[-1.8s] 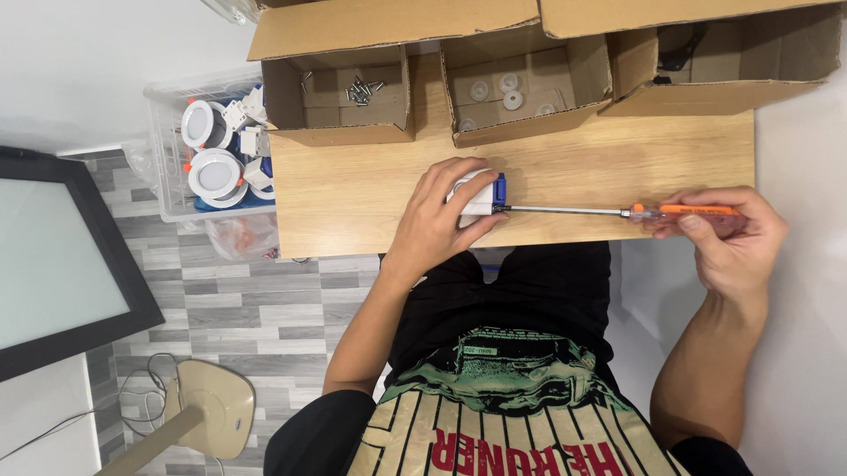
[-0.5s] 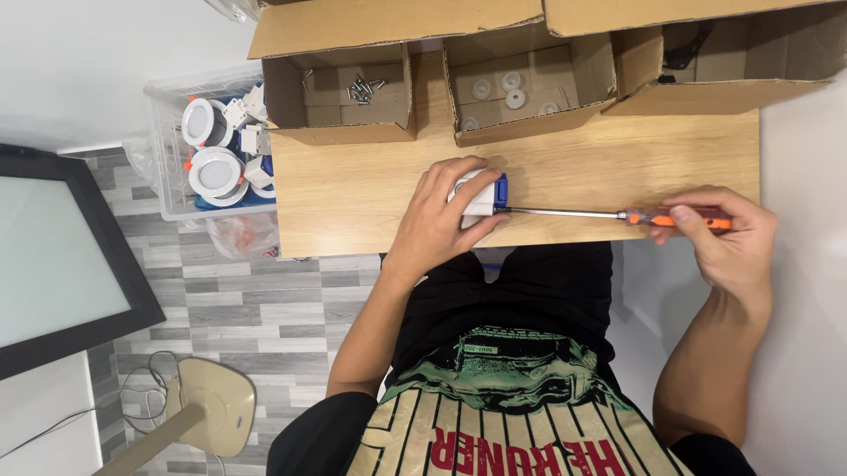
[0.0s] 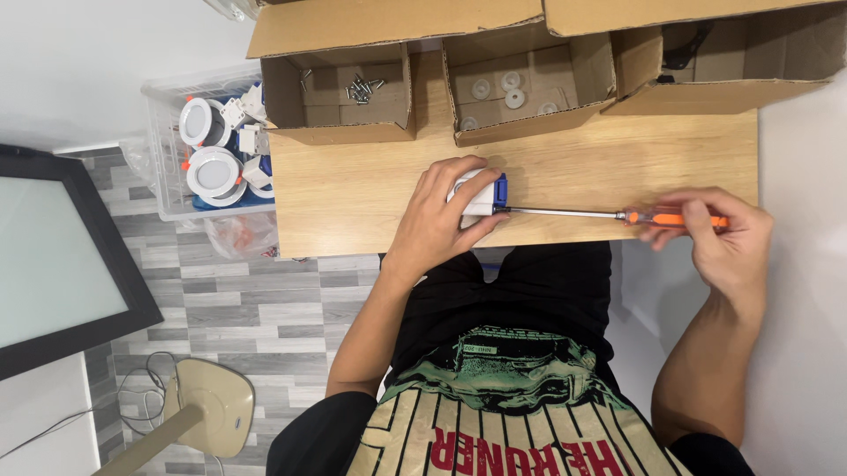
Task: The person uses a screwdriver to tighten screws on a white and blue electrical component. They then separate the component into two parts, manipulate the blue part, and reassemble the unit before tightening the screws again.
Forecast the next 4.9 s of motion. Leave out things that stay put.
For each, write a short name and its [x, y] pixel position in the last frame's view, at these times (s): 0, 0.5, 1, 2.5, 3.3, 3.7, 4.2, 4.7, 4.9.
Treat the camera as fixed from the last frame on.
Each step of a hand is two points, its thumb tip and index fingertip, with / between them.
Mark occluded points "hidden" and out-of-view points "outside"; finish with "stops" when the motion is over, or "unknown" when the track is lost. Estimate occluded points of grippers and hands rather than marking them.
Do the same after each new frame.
right hand: [688, 205]/[665, 209] [662, 234]/[679, 205] [670, 230]/[684, 217] [666, 239]/[680, 196] [682, 209]/[663, 216] [669, 238]/[683, 223] [677, 227]/[681, 217] [688, 216]/[679, 219] [676, 231]/[689, 221]

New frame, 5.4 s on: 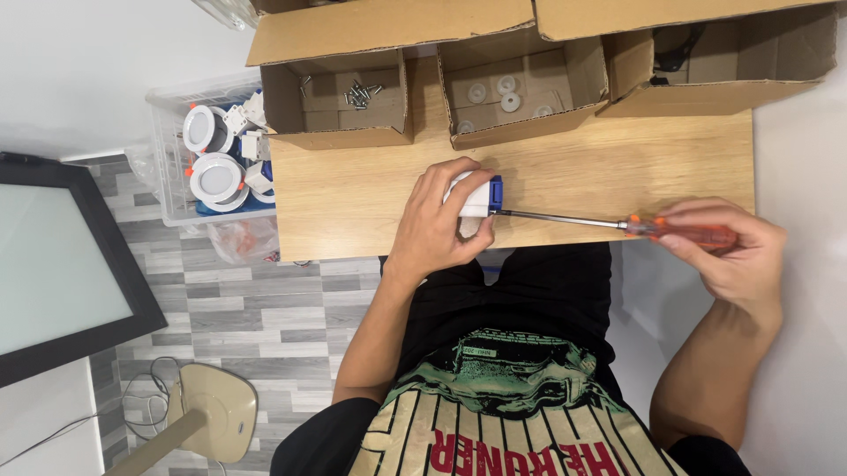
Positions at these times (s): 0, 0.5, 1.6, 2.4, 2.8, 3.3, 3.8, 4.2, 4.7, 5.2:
orange-handled screwdriver: [638, 227] [649, 231] [674, 208] [664, 210] [648, 216] [636, 218] [631, 228] stops
small metal screw: [492, 213] [494, 217] hidden [323, 113] stops
left hand: [493, 220]/[491, 181] [500, 234]/[493, 190] [446, 182]/[427, 173] [497, 226]/[490, 193] [507, 234]/[493, 203] stops
right hand: [663, 246]/[676, 230] [674, 263]/[697, 258] [734, 220]/[736, 210] [744, 219]/[732, 212] [724, 222]/[714, 217] [707, 220]/[698, 217] [676, 222]/[672, 246] [665, 249]/[671, 222] [668, 224]/[664, 220] [678, 216]/[659, 214]

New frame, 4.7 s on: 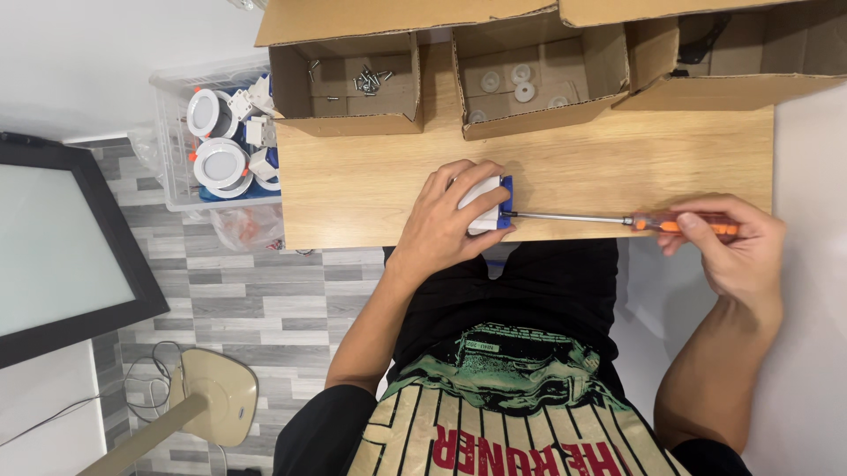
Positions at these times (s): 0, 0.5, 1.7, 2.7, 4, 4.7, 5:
right hand: [684, 223]/[680, 218] [695, 215]/[675, 212] [699, 214]/[681, 219] [682, 246]/[699, 236] [677, 244]/[700, 230] [685, 239]/[693, 206] [677, 250]/[695, 236]

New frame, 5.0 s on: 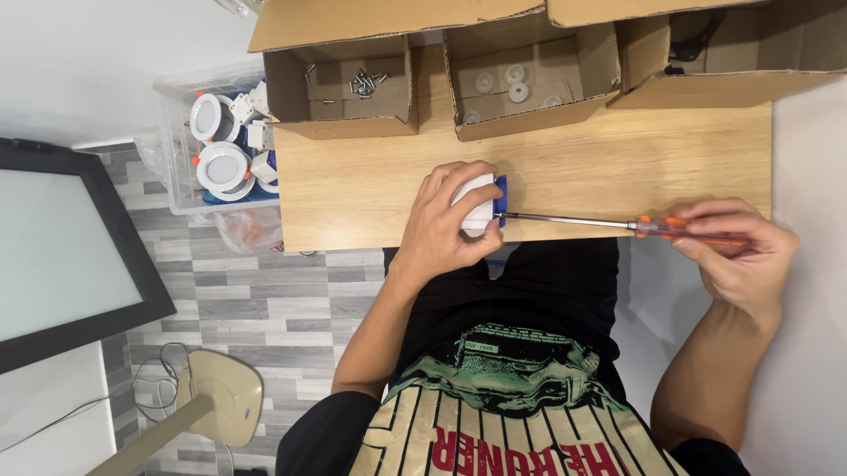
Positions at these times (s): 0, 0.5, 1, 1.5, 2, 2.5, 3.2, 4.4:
orange-handled screwdriver: [646, 226] [657, 229] [671, 230] [665, 212] [666, 217] [660, 222] [646, 223] [643, 221]
small metal screw: [498, 216] [502, 215] [450, 184] [394, 150] [332, 113] stops
left hand: [498, 222]/[501, 201] [512, 223]/[506, 217] [394, 110]/[372, 114] [493, 225]/[472, 189] [508, 221]/[496, 176] [506, 216]/[495, 207] [506, 217]/[506, 204] [507, 218]/[507, 205]
right hand: [677, 249]/[695, 235] [693, 255]/[712, 246] [708, 255]/[726, 244] [701, 245]/[722, 226] [730, 230]/[730, 220] [727, 236]/[727, 227] [706, 228]/[708, 223] [678, 239]/[688, 226]

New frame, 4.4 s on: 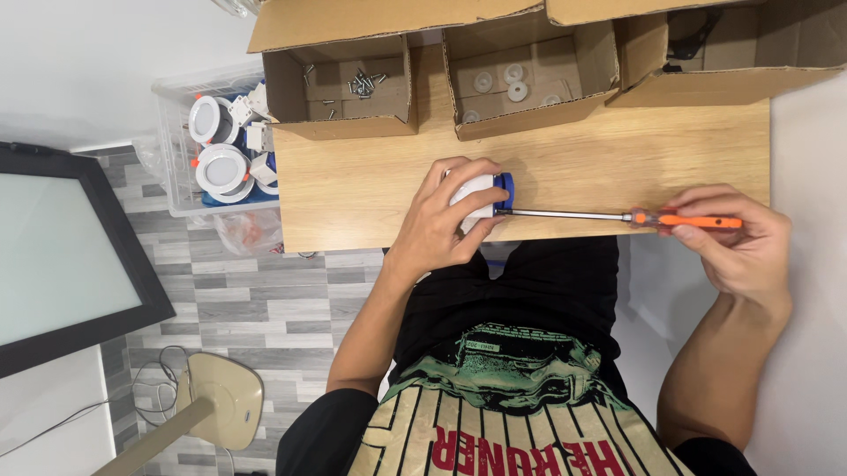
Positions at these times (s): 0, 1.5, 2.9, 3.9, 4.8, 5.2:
right hand: [677, 236]/[687, 223] [675, 222]/[673, 204] [680, 231]/[686, 222] [690, 233]/[683, 206] [680, 238]/[697, 223] [682, 247]/[700, 245]

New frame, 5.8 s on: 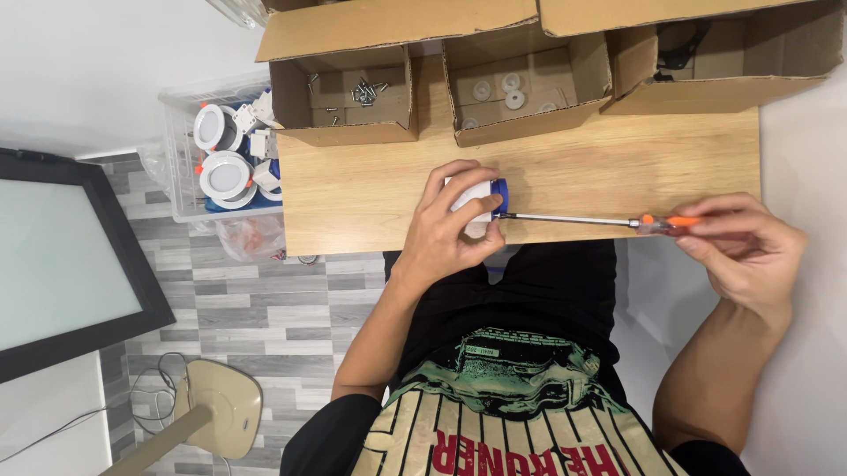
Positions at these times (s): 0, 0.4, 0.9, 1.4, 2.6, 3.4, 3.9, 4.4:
orange-handled screwdriver: [648, 225] [650, 229] [658, 242] [697, 231] [664, 210] [332, 394] [528, 266] [659, 227]
left hand: [495, 221]/[498, 211] [498, 222]/[497, 227] [496, 220]/[491, 229] [392, 116]/[379, 110] [569, 353]/[564, 314] [618, 429]/[636, 435] [585, 398]/[601, 389] [499, 226]/[478, 177]
right hand: [681, 247]/[698, 234] [689, 259]/[703, 214] [685, 260]/[700, 279] [728, 263]/[758, 274] [675, 246]/[696, 226] [348, 421]/[363, 396] [553, 288]/[531, 258] [728, 244]/[733, 228]

